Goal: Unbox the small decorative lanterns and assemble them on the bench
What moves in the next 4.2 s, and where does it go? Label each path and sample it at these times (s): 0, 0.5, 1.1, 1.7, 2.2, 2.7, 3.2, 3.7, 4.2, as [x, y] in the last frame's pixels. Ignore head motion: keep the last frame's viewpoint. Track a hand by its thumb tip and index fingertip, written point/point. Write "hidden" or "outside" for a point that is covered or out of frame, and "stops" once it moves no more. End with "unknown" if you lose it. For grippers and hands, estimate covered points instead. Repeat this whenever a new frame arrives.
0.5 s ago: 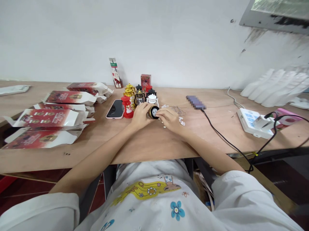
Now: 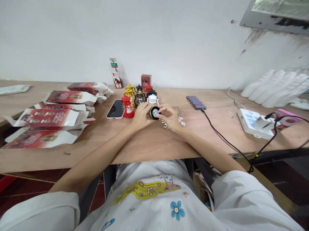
black and gold mini lantern: [153, 113] [154, 116] [155, 114] [156, 112] [157, 106] [157, 107] [155, 109] [153, 107] [156, 110]
left hand: [158, 117]/[157, 109] [155, 117]/[157, 110] [156, 117]/[157, 109] [156, 115]/[157, 103] [158, 113]/[153, 101] [156, 114]/[152, 102] [160, 117]/[154, 107] [157, 113]/[153, 100] [158, 115]/[157, 104]
right hand: [156, 116]/[159, 113] [155, 118]/[158, 114] [153, 122]/[157, 115] [155, 118]/[158, 113] [162, 110]/[168, 105] [160, 113]/[166, 107] [174, 98]/[173, 96] [165, 108]/[165, 106] [166, 99]/[165, 100]

